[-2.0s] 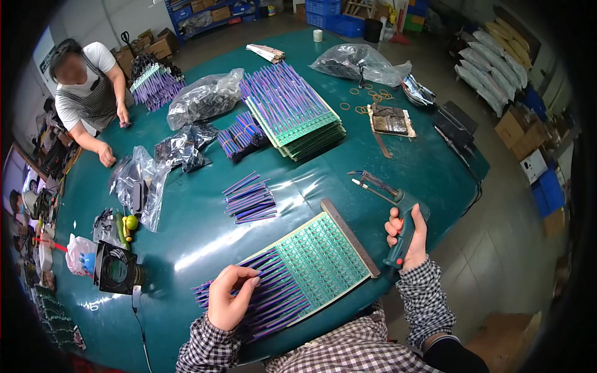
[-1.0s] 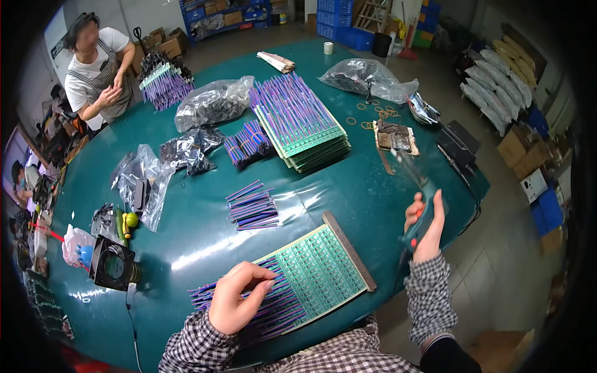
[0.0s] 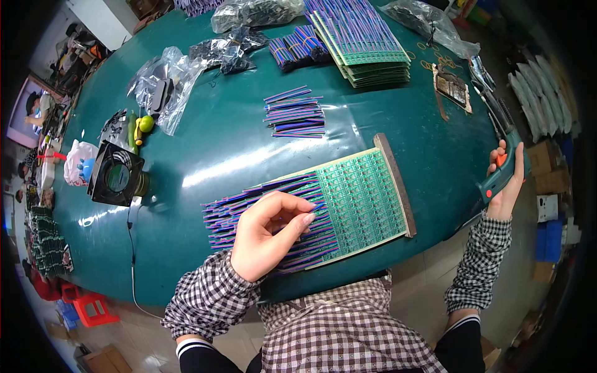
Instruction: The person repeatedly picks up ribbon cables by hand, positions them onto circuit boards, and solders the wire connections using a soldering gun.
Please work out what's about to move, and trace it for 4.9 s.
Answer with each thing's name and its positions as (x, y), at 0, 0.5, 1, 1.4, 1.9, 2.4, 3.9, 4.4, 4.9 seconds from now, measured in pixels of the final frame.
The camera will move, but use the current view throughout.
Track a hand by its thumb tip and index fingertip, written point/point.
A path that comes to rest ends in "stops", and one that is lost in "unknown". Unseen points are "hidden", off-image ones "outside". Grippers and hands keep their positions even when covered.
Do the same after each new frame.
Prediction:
teal soldering gun: (512, 154) (498, 65) (504, 156) (483, 193) (482, 193) (481, 186) (472, 233) (458, 242) (444, 275)
short multicolored ribbon cable: (313, 209) (295, 223) (281, 217) (413, 94) (414, 115) (356, 184) (342, 213) (327, 228) hidden
left hand: (308, 220)/(309, 209) (290, 232)/(290, 223) (277, 227)/(277, 219) (414, 100)/(408, 100) (416, 121)/(412, 119) (352, 193)/(356, 185) (334, 224)/(338, 212) (326, 236)/(328, 219) (317, 277)/(329, 256)
right hand: (519, 145)/(502, 141) (493, 44)/(486, 53) (513, 153)/(497, 149) (491, 195)/(478, 186) (490, 194)/(475, 185) (490, 186)/(476, 178) (481, 235)/(457, 222) (467, 251)/(439, 236) (442, 295)/(424, 262)

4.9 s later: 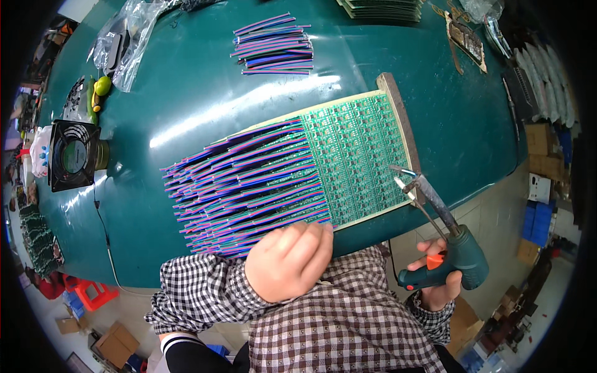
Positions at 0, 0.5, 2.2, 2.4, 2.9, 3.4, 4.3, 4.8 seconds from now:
teal soldering gun: (463, 252) (438, 281) (418, 288) stops
right hand: (459, 277)/(439, 233) (420, 310)/(408, 277) (390, 313)/(394, 294) (391, 312)/(395, 296) (388, 314)/(394, 295) (388, 318)/(401, 288) (387, 314)/(392, 297) (388, 315)/(393, 294)

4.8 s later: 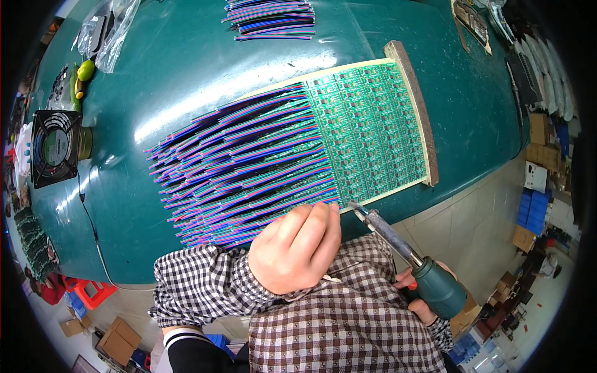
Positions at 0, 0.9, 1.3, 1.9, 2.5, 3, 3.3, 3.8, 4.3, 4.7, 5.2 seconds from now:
teal soldering gun: (431, 278) (427, 275) (431, 278) (429, 278) (429, 277) (431, 279) (440, 269) (487, 149) (472, 136) (478, 134) (484, 122)
short multicolored ribbon cable: hidden hidden hidden hidden hidden hidden hidden hidden hidden (273, 12) (272, 31)
left hand: (322, 227)/(330, 207) (323, 225)/(328, 210) (322, 227)/(330, 208) (319, 231)/(334, 208) (322, 230)/(329, 211) (322, 226)/(328, 211) (321, 231)/(328, 215) (270, 236)/(303, 200) (294, 64)/(298, 49) (269, 22)/(267, 15) (261, 39)/(272, 34)
right hand: (400, 304)/(403, 281) (399, 303)/(402, 283) (398, 305)/(403, 285) (400, 305)/(403, 285) (398, 306)/(401, 287) (400, 306)/(402, 287) (421, 300)/(407, 269) (500, 154)/(469, 141) (485, 144)/(454, 131) (490, 142)/(464, 130) (500, 138)/(458, 122)

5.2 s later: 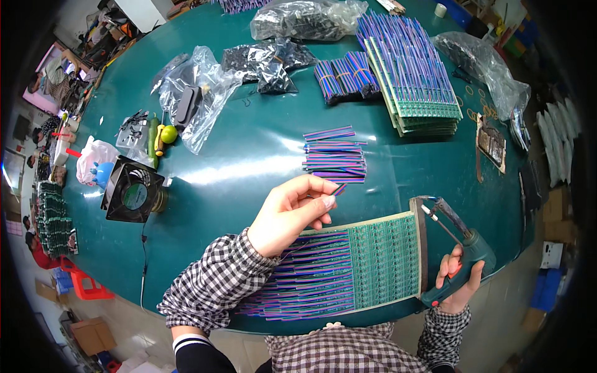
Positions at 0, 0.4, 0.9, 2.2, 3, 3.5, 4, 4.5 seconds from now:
teal soldering gun: (474, 250) (471, 256) (468, 260) (464, 263) (472, 271) (451, 291) (434, 289) (436, 290)
short multicolored ribbon cable: (337, 191) (342, 196) (342, 203) (344, 210) hidden hidden hidden hidden
left hand: (330, 199)/(336, 190) (333, 202)/(339, 197) (334, 209)/(338, 202) (337, 216)/(340, 210) (344, 245)/(360, 227) (348, 249)/(361, 228) stops
right hand: (484, 261)/(454, 249) (480, 265)/(452, 257) (476, 270)/(448, 259) (472, 274)/(443, 263) (473, 291)/(452, 264) (435, 315)/(431, 283) (409, 310)/(413, 297) (406, 315)/(415, 293)

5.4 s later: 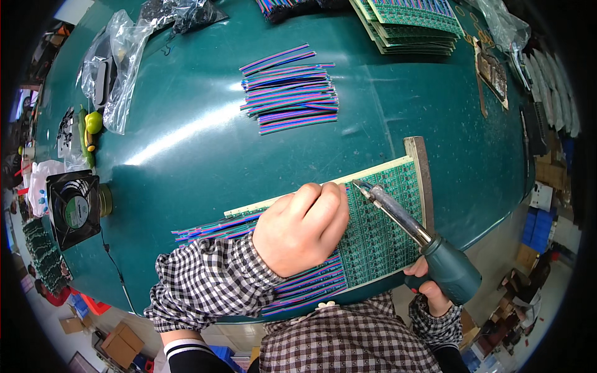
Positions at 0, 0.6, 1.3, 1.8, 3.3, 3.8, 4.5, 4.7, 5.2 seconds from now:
teal soldering gun: (443, 259) (442, 259) (440, 259) (449, 262) (469, 242) (443, 264) stops
right hand: (409, 292)/(418, 253) (410, 289)/(418, 252) (402, 292)/(417, 252) (409, 302)/(424, 252) (475, 270)/(442, 233) (420, 299)/(420, 258) (412, 295)/(409, 267) stops

